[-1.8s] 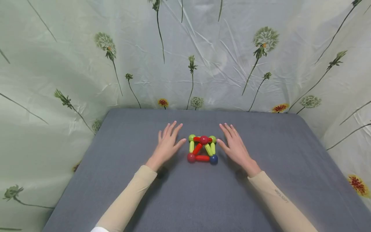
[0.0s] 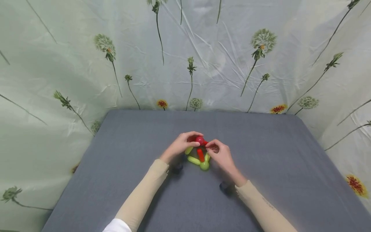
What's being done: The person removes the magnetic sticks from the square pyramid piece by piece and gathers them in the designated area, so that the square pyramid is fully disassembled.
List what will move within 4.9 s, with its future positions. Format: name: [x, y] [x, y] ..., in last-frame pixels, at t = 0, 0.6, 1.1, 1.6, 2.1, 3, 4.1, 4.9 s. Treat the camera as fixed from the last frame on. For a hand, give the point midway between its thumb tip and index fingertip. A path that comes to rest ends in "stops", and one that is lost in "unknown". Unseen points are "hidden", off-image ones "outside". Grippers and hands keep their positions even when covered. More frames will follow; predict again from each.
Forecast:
red magnetic ball: [200, 140] [200, 141] [201, 144] [202, 141] [185, 128] [187, 127] [190, 130] [190, 130]
green magnetic ball: [205, 166] [186, 162] [186, 165] stops
yellow-green magnetic stick: [189, 150] [191, 140] [192, 143] [192, 143] [192, 143] [192, 143] [167, 129] [166, 128]
red magnetic stick: [201, 155] [189, 154] stops
yellow-green magnetic stick: [194, 160] hidden hidden [186, 155] stops
left hand: [200, 141] [201, 143] [203, 145] [201, 141] [184, 127] [184, 128] [165, 129] [201, 144]

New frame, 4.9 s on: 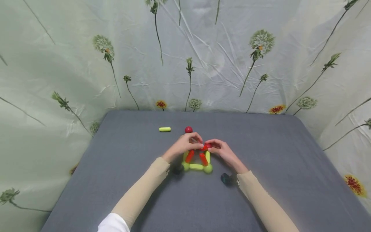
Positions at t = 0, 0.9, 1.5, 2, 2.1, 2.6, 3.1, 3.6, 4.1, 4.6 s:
red magnetic stick: [205, 148] [167, 135] [166, 133] stops
red magnetic stick: [190, 157] [190, 157] [190, 157] [189, 155] [188, 152] [165, 137] [167, 136] [164, 135] stops
red magnetic stick: [203, 159] [203, 159] [203, 159] [203, 159] [203, 159] [203, 159] [203, 159] [202, 158] [193, 151] [165, 138]
left hand: [200, 145] [160, 134] [173, 137] [189, 153] [187, 151] [159, 136] [165, 135] [202, 158] [188, 150] [159, 139]

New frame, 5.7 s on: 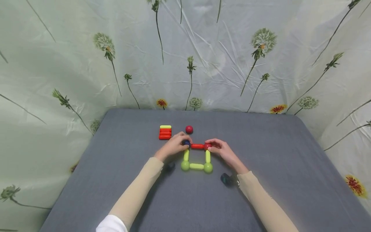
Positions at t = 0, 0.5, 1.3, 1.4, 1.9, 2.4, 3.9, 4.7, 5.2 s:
blue magnetic ball: [187, 143] [183, 122] stops
red magnetic stick: [197, 146] [197, 146] [197, 146] [197, 146] [198, 147] [184, 143] [165, 141] stops
yellow-green magnetic stick: [186, 155] [186, 155] [186, 155] [186, 155] [186, 155] [186, 155] [185, 151] [166, 145] [165, 145]
left hand: [188, 146] [182, 121] [185, 126] [190, 135] [196, 147] [182, 144] [182, 151] [163, 146] [187, 170]

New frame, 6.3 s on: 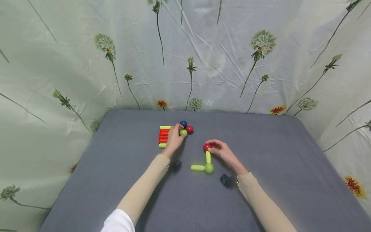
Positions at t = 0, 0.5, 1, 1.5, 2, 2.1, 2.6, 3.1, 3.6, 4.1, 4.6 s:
red magnetic ball: [207, 148] [207, 148] [207, 148] [207, 147] [207, 148] [207, 148] [212, 155] stops
green magnetic ball: [209, 168] [209, 168] [206, 168] [206, 168] [205, 168] [203, 169] [192, 159] [191, 156] [194, 139] stops
yellow-green magnetic stick: [198, 168] [198, 168] [196, 164] [193, 166] [169, 151] [167, 150] [166, 150] stops
left hand: [182, 132] [198, 169] [193, 164] [192, 168] [166, 152] [162, 151] [175, 151] [191, 157] [194, 139] [195, 145] [199, 158]
right hand: [205, 147] [205, 147] [205, 147] [205, 147] [205, 147] [206, 148] [209, 153] stops

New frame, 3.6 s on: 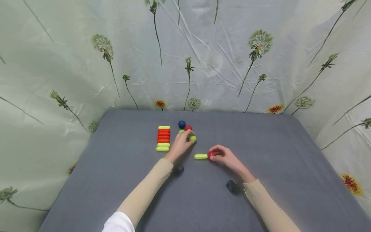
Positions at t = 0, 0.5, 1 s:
left hand: [192, 139] [193, 144] [198, 158]

